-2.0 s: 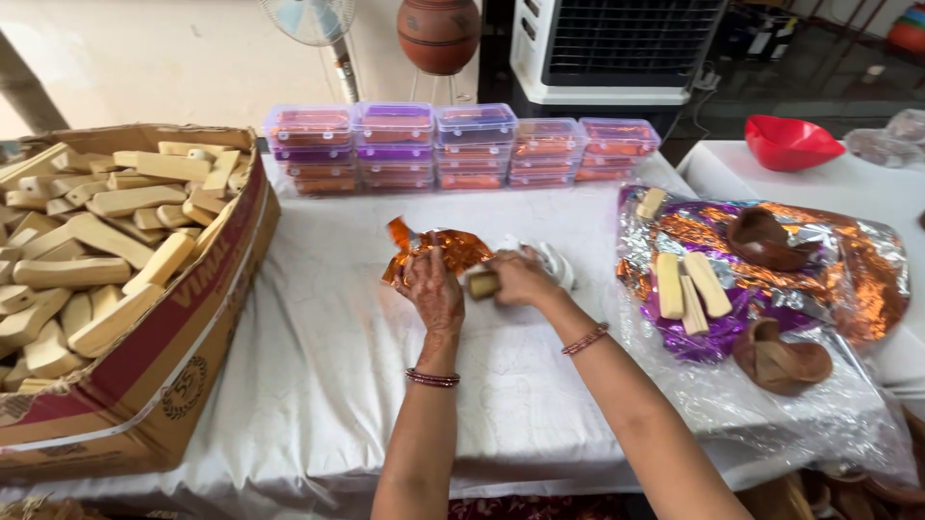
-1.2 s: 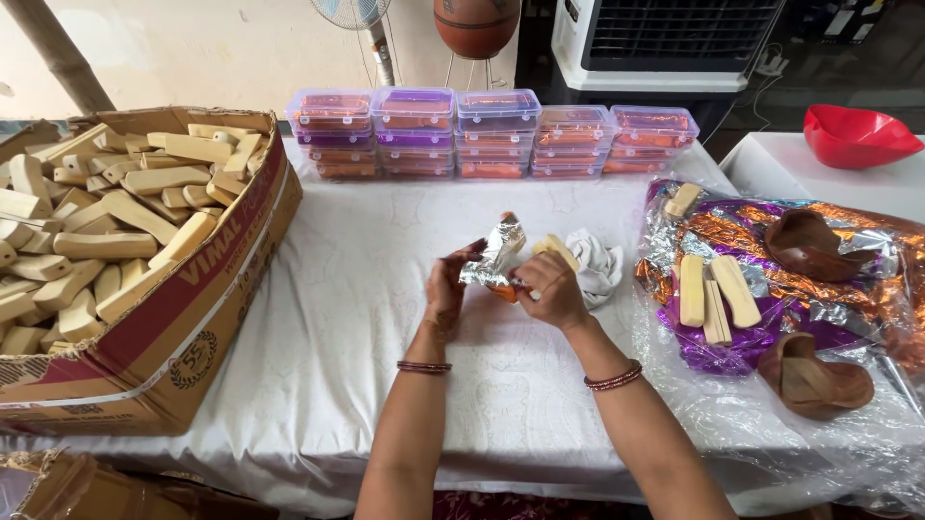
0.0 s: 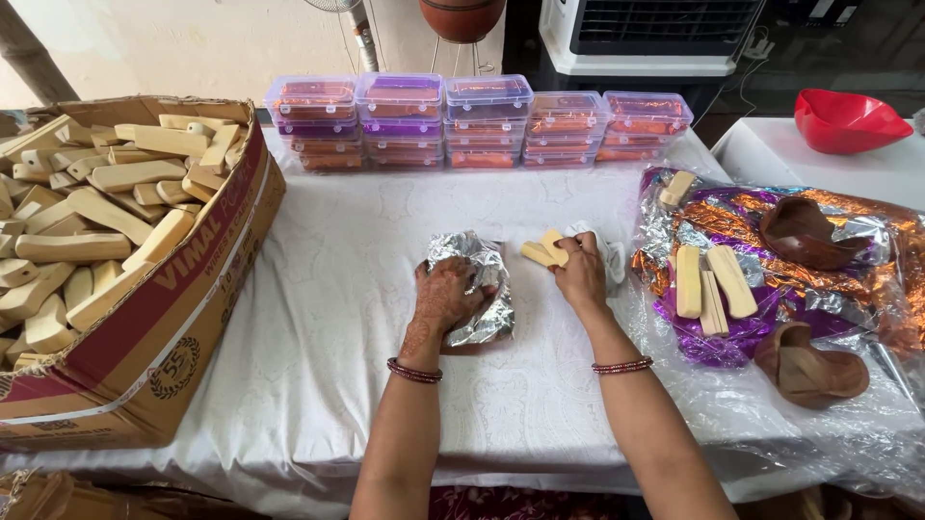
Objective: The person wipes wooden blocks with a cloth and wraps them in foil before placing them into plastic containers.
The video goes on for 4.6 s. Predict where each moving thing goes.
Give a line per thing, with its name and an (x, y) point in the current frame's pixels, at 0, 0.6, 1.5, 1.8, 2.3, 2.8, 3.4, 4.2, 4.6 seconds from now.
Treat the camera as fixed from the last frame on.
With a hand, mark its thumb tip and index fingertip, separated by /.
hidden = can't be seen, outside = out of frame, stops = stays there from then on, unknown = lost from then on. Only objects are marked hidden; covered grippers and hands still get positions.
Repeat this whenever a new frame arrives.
orange and silver foil sheet: (474, 289) (487, 289) (487, 293) (487, 293) (483, 292) (487, 272) (490, 275) (483, 276) (481, 277)
pair of wooden blocks: (545, 251) (546, 259) (489, 289) (486, 295) (479, 297) (487, 288) hidden hidden hidden
left hand: (480, 286)/(472, 264) (511, 312)/(485, 272) (476, 330)/(457, 267) (479, 334)/(461, 258) (479, 320)/(476, 286) (487, 305)/(476, 284) (463, 292)/(472, 280) (475, 287)/(470, 283) (459, 281)/(461, 271)
right hand: (549, 265)/(558, 242) (537, 280)/(555, 245) (496, 307)/(493, 278) (498, 316)/(494, 283) (490, 363)/(472, 313) (497, 299)/(501, 296) (520, 280)/(520, 280) (494, 309)/(496, 291) (497, 307)/(495, 287)

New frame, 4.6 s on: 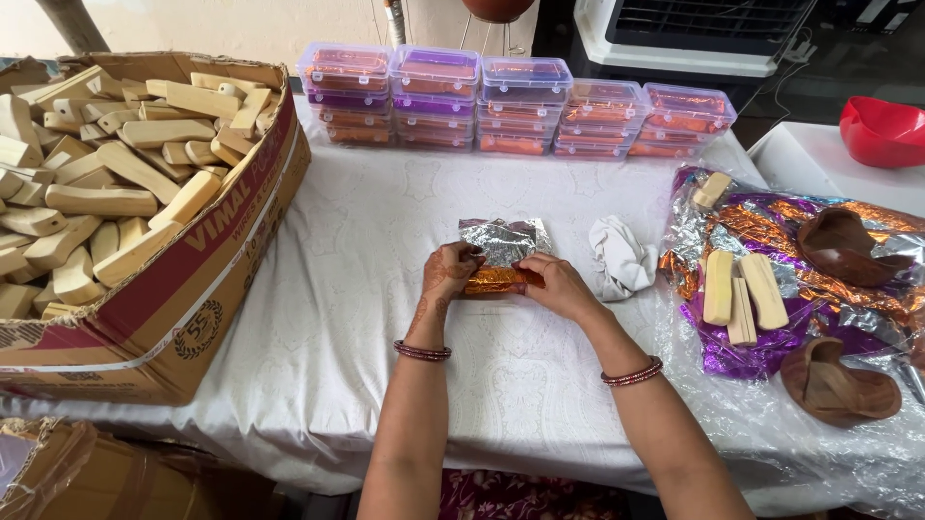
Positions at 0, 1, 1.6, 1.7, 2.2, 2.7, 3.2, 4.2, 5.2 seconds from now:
left hand: (479, 261)/(481, 251) (502, 277)/(497, 268) (491, 274)/(465, 250) (488, 273)/(465, 247) (486, 272)/(464, 245) (472, 248)/(472, 234) (502, 284)/(499, 269) (501, 271)/(495, 252) (508, 296)/(501, 274)
right hand: (516, 289)/(515, 269) (520, 280)/(518, 271) (522, 280)/(522, 272) (521, 279)/(519, 272) (527, 280)/(523, 270) (524, 280)/(521, 272) (522, 298)/(522, 273) (540, 269)/(534, 265) (527, 296)/(511, 269)

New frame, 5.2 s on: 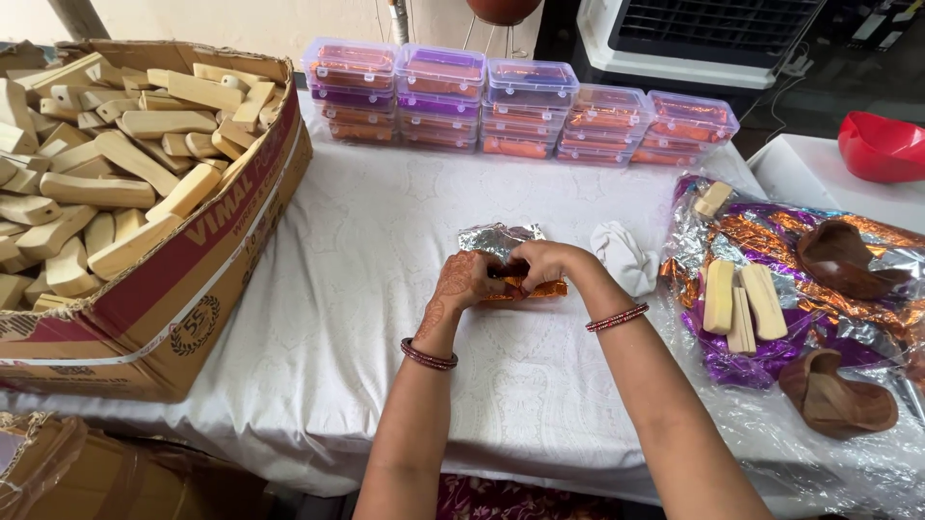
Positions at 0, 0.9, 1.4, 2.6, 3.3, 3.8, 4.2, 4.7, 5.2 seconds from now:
orange and silver foil sheet: (509, 266) (512, 265) (512, 263) (507, 263) (507, 266) (516, 267) (515, 266) (524, 278) (521, 272)
left hand: (508, 295)/(501, 273) (510, 295)/(502, 275) (496, 292)/(503, 267) (506, 266)/(494, 267) (505, 265)/(486, 268) (505, 257)/(487, 252) (502, 267)/(484, 265) (496, 297)/(499, 272) (508, 278)/(494, 267)
right hand: (526, 296)/(511, 269) (509, 218)/(504, 218) (520, 299)/(515, 269) (519, 287)/(523, 268) (522, 277)/(529, 266) (523, 288)/(529, 258) (526, 291)/(528, 263) (538, 308)/(537, 277) (536, 280)/(543, 270)

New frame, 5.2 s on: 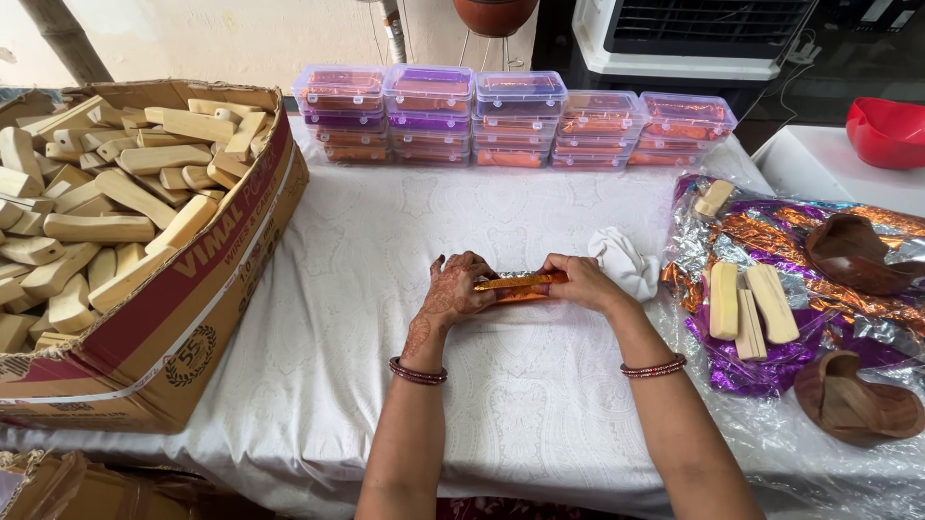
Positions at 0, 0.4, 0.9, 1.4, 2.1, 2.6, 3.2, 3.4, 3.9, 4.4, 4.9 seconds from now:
orange and silver foil sheet: (519, 285) (514, 283) (507, 277) (503, 289) (505, 272) (512, 278) (515, 281) (513, 278) (510, 280) (508, 276) (515, 259)
left hand: (506, 291)/(492, 281) (493, 277)/(490, 273) (501, 301)/(490, 267) (494, 308)/(487, 285) (486, 274)/(493, 264) (492, 283)/(499, 268) (498, 287)/(505, 276) (509, 284)/(507, 276) (502, 280)/(503, 272) (494, 283)/(493, 267) outside
right hand: (535, 292)/(542, 280) (528, 272)/(531, 275) (520, 293)/(522, 270) (533, 296)/(517, 274) (532, 278)/(515, 261) (530, 285)/(520, 270) (527, 284)/(523, 267) (531, 279)/(519, 266) (520, 278)/(514, 270) (517, 281)/(512, 268) (546, 263)/(542, 256)

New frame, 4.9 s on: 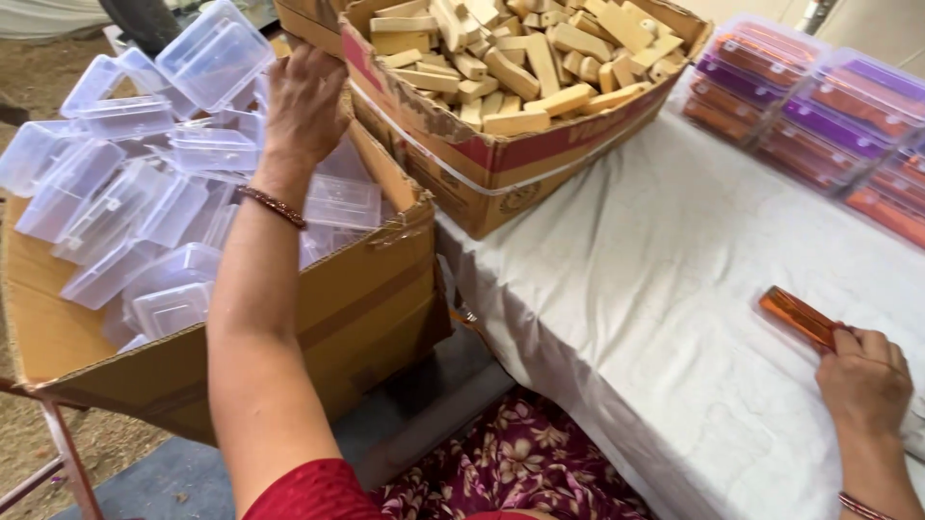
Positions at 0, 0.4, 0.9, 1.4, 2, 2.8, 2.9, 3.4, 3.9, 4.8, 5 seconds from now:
orange and silver foil sheet: (802, 319) (801, 324) (799, 316) (836, 310) outside (869, 318) (801, 317) (786, 325) (784, 320) (829, 300) (868, 275)
clear plastic container: hidden (313, 249) (298, 238) (729, 266) (796, 339) (794, 332) (799, 328) (792, 334) (797, 335) (814, 309) (857, 283)
left hand: (354, 122)/(341, 78) (327, 221)/(298, 196) (317, 230)/(322, 201) (665, 255)/(706, 183) (715, 351)/(779, 288) (717, 345)/(768, 262) (720, 347)/(766, 248) (728, 351)/(762, 274) (759, 321)/(756, 286) (765, 344)/(785, 252) (732, 372)/(785, 269)
right hand: (838, 350)/(840, 340) (839, 359)/(843, 347) (830, 343)/(836, 331) (839, 338)/(862, 328) outside (873, 345)/(886, 328) (817, 348)/(822, 329) (801, 334)/(798, 314) (812, 327)/(818, 309) (819, 352)/(837, 347) (868, 317)/(876, 319)

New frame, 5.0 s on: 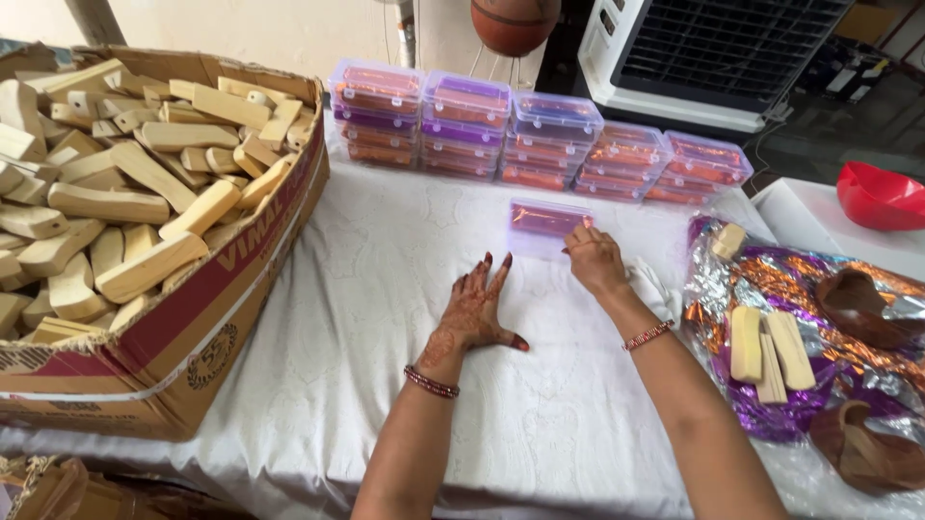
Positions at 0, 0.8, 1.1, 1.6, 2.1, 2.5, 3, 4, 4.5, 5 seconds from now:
orange and silver foil sheet: (548, 221) (582, 203) stops
white wiping cloth: (653, 292) (627, 274) (622, 280) (625, 285) (636, 285) (635, 285) (622, 281) (555, 279) (556, 281) (614, 255)
clear plastic container: (546, 230) (581, 210) stops
pale wooden blocks: (108, 204) (108, 204) (108, 204) (86, 193) (66, 184) (86, 199) (440, 179) (524, 317) (552, 267) (556, 281)
left hand: (527, 353)/(504, 253) (519, 350)/(500, 302) (337, 179)/(310, 134) (93, 204)/(160, 151) (155, 195)/(180, 156) (147, 215)/(151, 186) (434, 176)/(413, 160) (523, 269)/(539, 265) (524, 267)/(547, 264) (554, 267)/(553, 250)
right hand: (566, 248)/(571, 246) (596, 277)/(602, 276) (608, 285)/(634, 266) (614, 297)/(637, 274) (624, 301)/(649, 280) (623, 300)/(646, 278) (607, 296)/(624, 277) (549, 306)/(555, 270) (563, 308)/(561, 279) (612, 273)/(614, 251)

